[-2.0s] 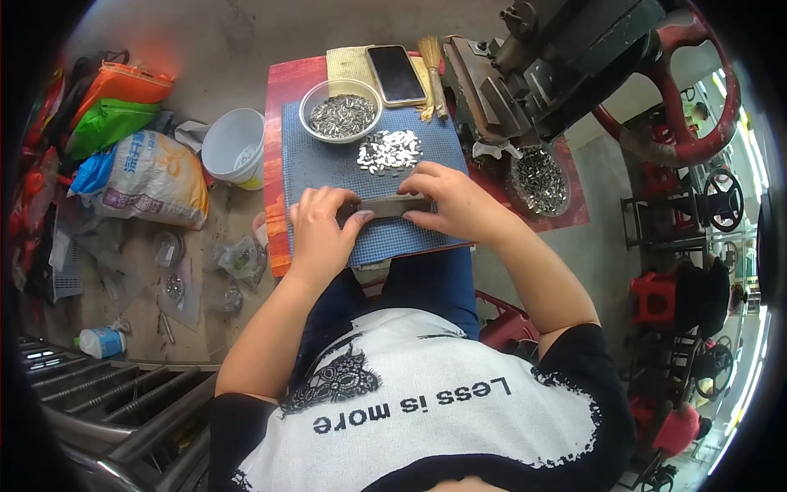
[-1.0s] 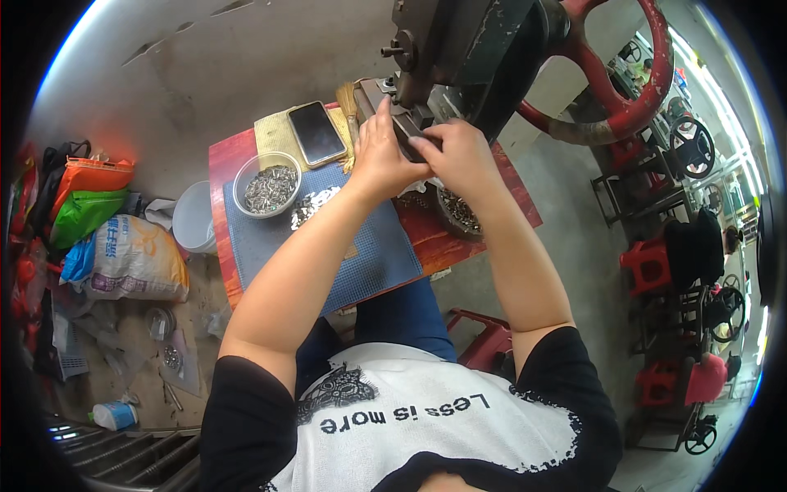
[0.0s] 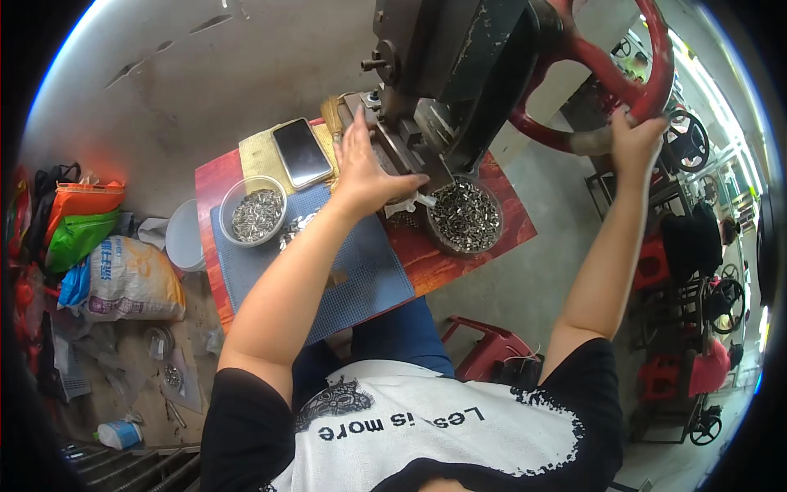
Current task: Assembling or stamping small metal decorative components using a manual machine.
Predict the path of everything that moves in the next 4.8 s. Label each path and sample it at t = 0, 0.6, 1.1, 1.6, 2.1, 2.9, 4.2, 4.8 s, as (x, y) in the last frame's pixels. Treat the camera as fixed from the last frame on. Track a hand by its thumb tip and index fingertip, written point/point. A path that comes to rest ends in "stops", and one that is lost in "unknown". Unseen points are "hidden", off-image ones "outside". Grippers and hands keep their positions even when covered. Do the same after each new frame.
slotted dark metal jig bar: (393, 148) (392, 134) (408, 159) (409, 161) (473, 193) (494, 193) (329, 280) (328, 282)
flat gray metal cover strip: (395, 145) (395, 131) (412, 158) (414, 160) (470, 178) (375, 237) hidden (352, 235)
left hand: (420, 182)/(354, 108) (424, 160)/(364, 90) (435, 198)/(369, 120) (433, 199)/(368, 120) (470, 235)/(462, 137) (382, 262)/(364, 213) (307, 258)/(305, 251) (287, 263)/(285, 254)
right hand: (617, 104)/(644, 110) (613, 116)/(627, 113) (604, 123)/(623, 124) (437, 160)/(435, 146) (480, 187)/(471, 189) (501, 182)/(484, 182) (334, 253)/(332, 244) (355, 276)/(357, 269)

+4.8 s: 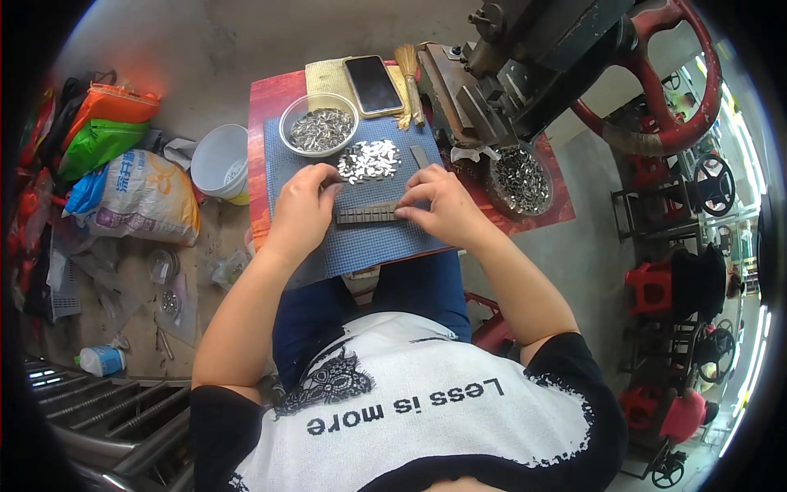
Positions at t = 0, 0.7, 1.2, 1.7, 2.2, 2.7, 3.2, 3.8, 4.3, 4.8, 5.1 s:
left hand: (335, 187)/(334, 177) (341, 215)/(338, 207) (339, 220)/(338, 212) (360, 182)/(357, 177) (332, 182)/(330, 178) (334, 199)/(333, 196) (348, 211)/(344, 206) (350, 188)/(343, 183) (342, 180)/(337, 179) (350, 211)/(347, 204) (352, 217)/(350, 208)
right hand: (402, 212)/(405, 206) (389, 186)/(389, 177) (395, 216)/(398, 210) (378, 180)/(384, 171) (381, 210)/(382, 198) (378, 192)/(380, 184) (379, 190)/(382, 181) (379, 218)/(378, 206) stops

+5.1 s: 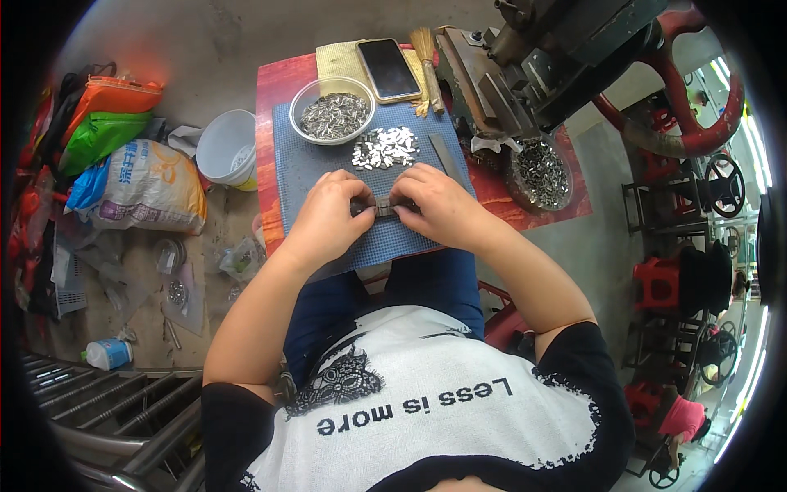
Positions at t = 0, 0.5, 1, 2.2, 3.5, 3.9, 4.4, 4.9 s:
small bunch of metal pins: hidden hidden hidden hidden (344, 97) (330, 102) stops
left hand: (368, 209)/(365, 199) (367, 172)/(363, 167) (361, 199)/(359, 191) (324, 129)/(333, 101) (336, 117)/(338, 110) (332, 118)/(335, 106) (336, 112)/(331, 105) (337, 113)/(327, 108)
right hand: (399, 211)/(398, 199) (399, 220)/(390, 208) (379, 159)/(382, 154) (404, 217)/(406, 197) (346, 106)/(357, 105) (331, 106)/(341, 107) (328, 100)/(335, 102) (330, 97)/(339, 101)

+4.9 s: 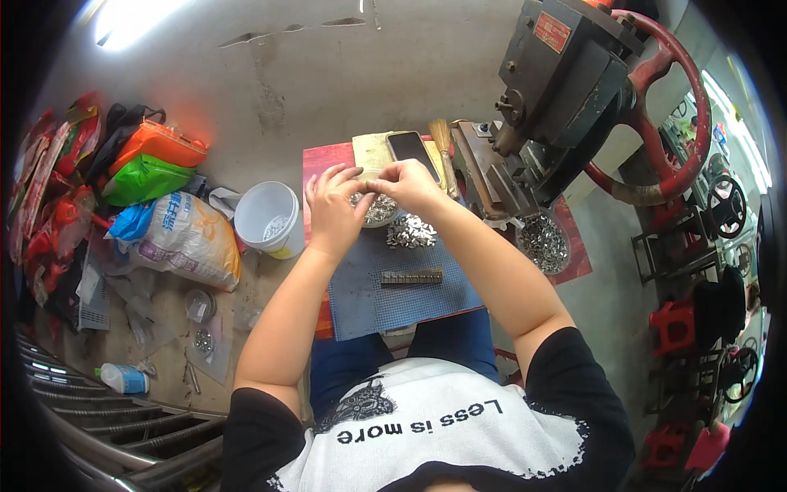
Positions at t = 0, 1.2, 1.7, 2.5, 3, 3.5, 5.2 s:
slotted dark metal jig bar: (412, 278) (390, 274) (386, 277) (399, 278) (401, 279) (410, 277) (399, 278)
small bunch of metal pins: (368, 186) (386, 264) (384, 269) (404, 271) (407, 270) (429, 267) (396, 271)
left hand: (375, 198)/(366, 194) (392, 282)/(377, 271) stops
right hand: (369, 184)/(375, 187) (387, 264)/(393, 260) (387, 271)/(392, 262) (406, 272)/(410, 262) (411, 272)/(415, 263) (430, 271)/(432, 264) (397, 271)/(399, 263)

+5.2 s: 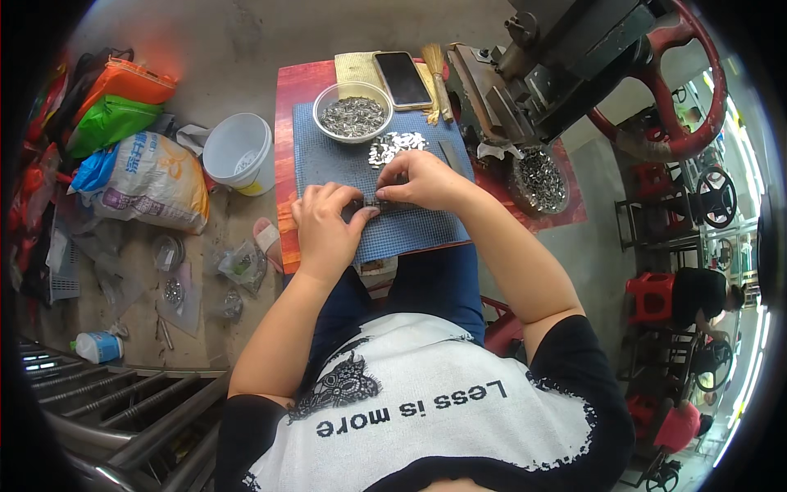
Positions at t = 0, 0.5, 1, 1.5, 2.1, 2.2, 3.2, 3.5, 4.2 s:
slotted dark metal jig bar: (381, 204) (395, 204) (394, 210) (389, 221) (393, 214) (392, 215) (403, 214) (401, 213) (389, 206)
flat gray metal cover strip: (451, 159) (453, 163) (453, 161) (453, 160) (453, 160) (453, 160) (451, 140) (450, 135) (388, 200)
left hand: (372, 211)/(360, 201) (373, 211)/(360, 201) (379, 221)/(366, 213) (384, 233)/(371, 227) (381, 227)/(370, 219) (381, 226)/(369, 219) (382, 230)/(370, 222) (377, 227)/(365, 217) (367, 202)/(363, 198)
right hand: (380, 196)/(381, 188) (449, 168)/(462, 160) (403, 184)/(405, 174) (384, 194)/(388, 185) (395, 191)/(393, 184) (394, 199)/(392, 193) (369, 148)/(376, 141) (437, 129)/(440, 127) (412, 210)/(408, 193)

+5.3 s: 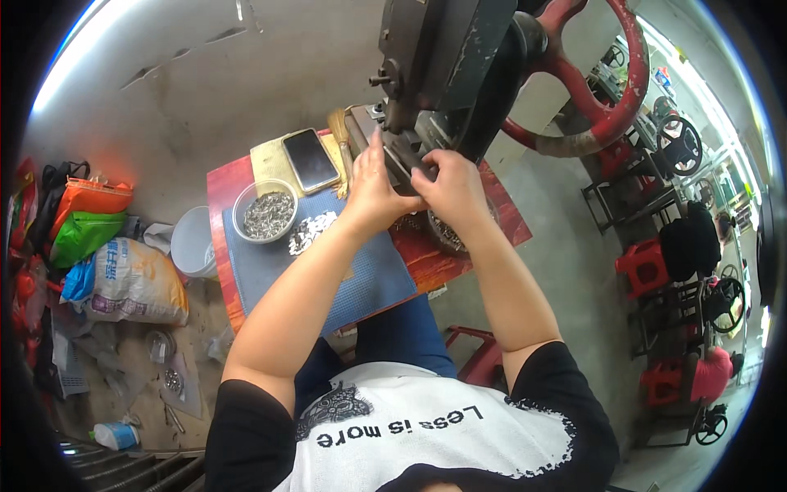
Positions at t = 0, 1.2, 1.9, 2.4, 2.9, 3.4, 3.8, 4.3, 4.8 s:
slotted dark metal jig bar: (401, 160) (396, 166) (383, 147) (395, 168) (438, 173) (483, 207) (482, 203) (322, 278) (327, 280)
flat gray metal cover strip: (403, 156) (399, 162) (385, 143) (397, 165) (441, 169) (452, 207) (406, 216) (359, 225) (359, 225)
left hand: (422, 203)/(373, 129) (424, 196)/(366, 126) (419, 165)/(362, 102) (429, 197)/(363, 130) (450, 209)/(405, 119) (458, 251)/(444, 167) (374, 262)/(349, 211) (276, 290)/(270, 279) (290, 310)/(280, 295)
right hand: (414, 170)/(426, 161) (590, 124)/(623, 126) (587, 120)/(609, 121) (586, 122)/(607, 123) (514, 186)/(510, 184) (480, 205)/(481, 203) (488, 191)/(477, 192) (330, 285)/(320, 269) (305, 253)/(308, 246)

